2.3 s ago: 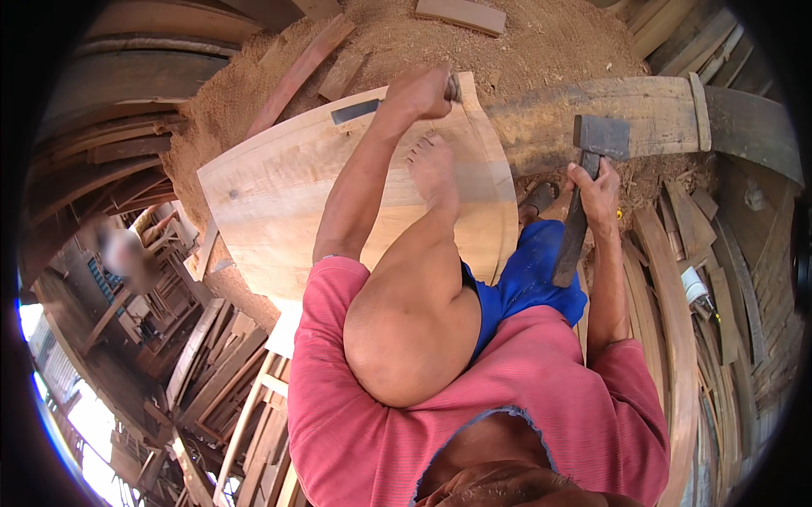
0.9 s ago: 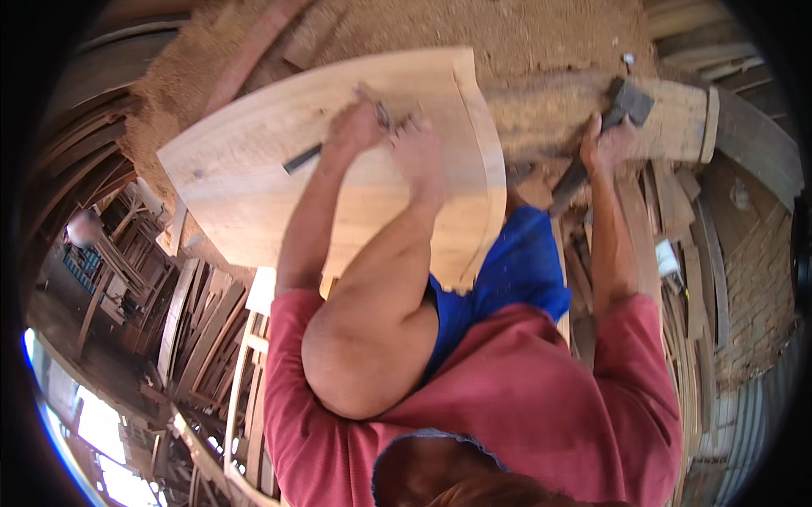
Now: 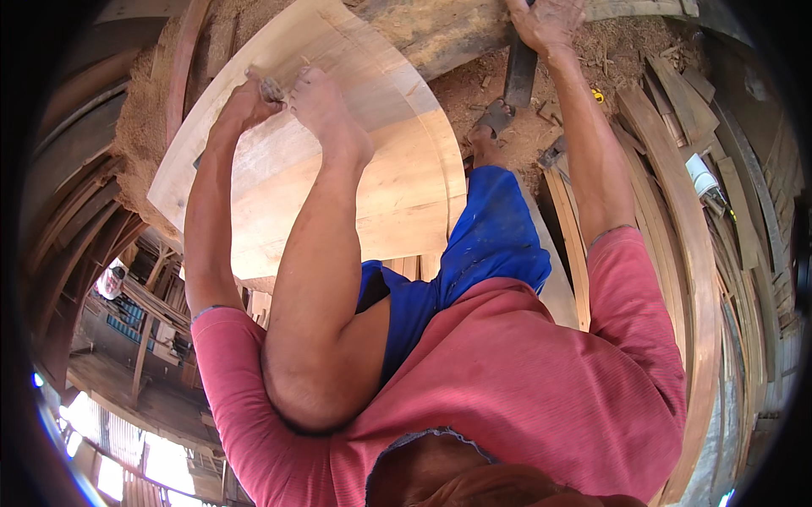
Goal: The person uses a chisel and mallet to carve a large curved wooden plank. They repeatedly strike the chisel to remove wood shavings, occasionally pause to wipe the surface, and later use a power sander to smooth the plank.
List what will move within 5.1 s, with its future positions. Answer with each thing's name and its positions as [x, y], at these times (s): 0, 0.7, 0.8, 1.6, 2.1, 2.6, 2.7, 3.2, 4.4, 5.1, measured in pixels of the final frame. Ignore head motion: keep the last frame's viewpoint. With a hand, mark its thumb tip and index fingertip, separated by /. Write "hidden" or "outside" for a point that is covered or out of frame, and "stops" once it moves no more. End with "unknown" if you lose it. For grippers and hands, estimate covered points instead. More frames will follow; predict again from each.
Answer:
dark square-headed mallet: [523, 44] [612, 22] stops
wood chisel: [247, 108] [245, 113] [251, 114] hidden hidden hidden hidden hidden [282, 81] [277, 69]
left hand: [281, 106]/[259, 79] [278, 106]/[260, 84] [276, 111]/[254, 86] [334, 91]/[321, 74] [346, 104]/[330, 82] [347, 103]/[324, 76] [338, 108]/[319, 84] [345, 96]/[336, 76] [327, 55]/[301, 17] [336, 75]/[337, 21]
right hand: outside [530, 1]/outside [537, 40]/[578, 32] [486, 114]/[495, 92] [453, 148]/[449, 140] [452, 127]/[457, 128] [451, 128]/[455, 128] [467, 134]/[472, 135] [441, 86]/[452, 91] [463, 169]/[457, 172]

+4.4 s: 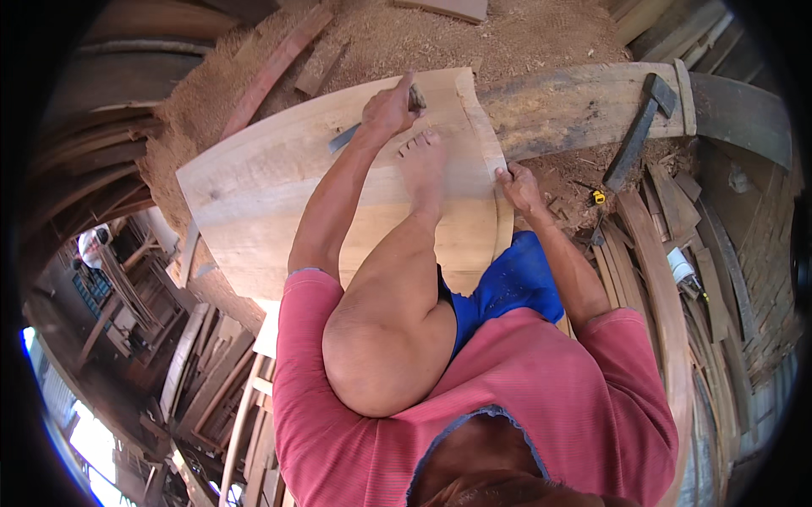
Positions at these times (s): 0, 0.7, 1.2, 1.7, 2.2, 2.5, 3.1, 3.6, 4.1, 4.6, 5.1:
large pale wooden panel: [355, 190] [353, 205] [362, 214] [357, 206] [361, 217] [371, 224] [382, 219] [379, 207] [385, 207] [396, 194] [365, 202]
wood chisel: [374, 123] [379, 112] [386, 114] [394, 117] [391, 122] [450, 127] [460, 123] [395, 117] [382, 106] [405, 105] [418, 102]
left hand: [420, 117]/[408, 75] [422, 136]/[436, 91] [427, 137]/[439, 95] [441, 118]/[442, 98] [439, 125]/[445, 91] [449, 106]/[443, 90] [457, 102]/[447, 89] [438, 129]/[446, 92] [443, 122]/[444, 103] [446, 116]/[457, 79] [423, 122]/[431, 87]
right hand: [497, 169]/[502, 175] [492, 241]/[485, 244] [499, 239]/[490, 245] [498, 240]/[494, 241] [503, 205]/[493, 205] [502, 217]/[497, 220] [509, 220]/[502, 219] [501, 215]/[492, 218] [494, 275]/[487, 267] [486, 280]/[485, 274] [511, 255]/[503, 254]

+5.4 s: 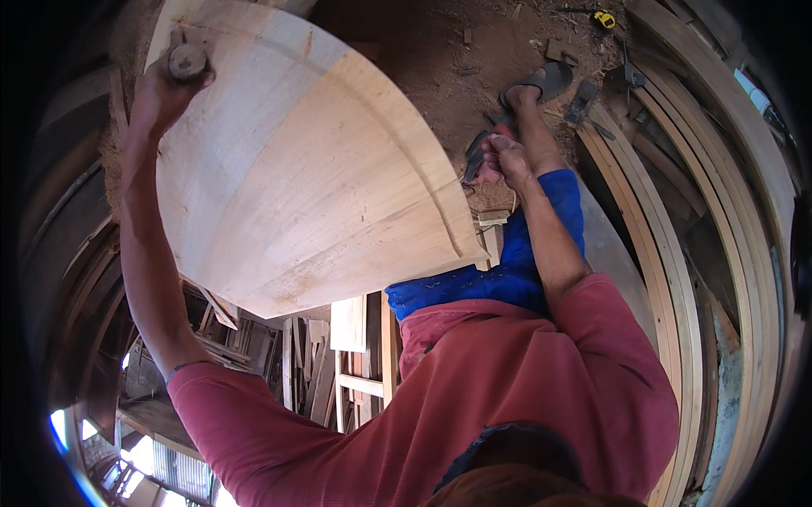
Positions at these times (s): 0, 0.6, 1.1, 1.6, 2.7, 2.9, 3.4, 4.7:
large pale wooden panel: [298, 171] [293, 197] [306, 165] [290, 166] [152, 280] [162, 267] [216, 150] [262, 172]
wood chisel: [185, 66] [204, 36] [189, 32] [157, 80] hidden hidden [101, 60] [124, 80]
red electric planer: [486, 150] [486, 150] [486, 150] [486, 150] [486, 150] [475, 173] [503, 218] [494, 212]
left hand: [208, 73]/[195, 56] [217, 43]/[209, 34] [214, 34]/[203, 22] [191, 38]/[184, 25] [103, 59]/[99, 49] [106, 63]/[102, 52] [125, 45]/[121, 31] [158, 50]/[155, 45]
right hand: [492, 136]/[486, 141] [475, 180]/[484, 162] [531, 183]/[518, 172] [465, 222]/[465, 225] [403, 137]/[426, 129] [414, 138]/[440, 134] [470, 198]/[477, 190] [451, 245]/[456, 244]

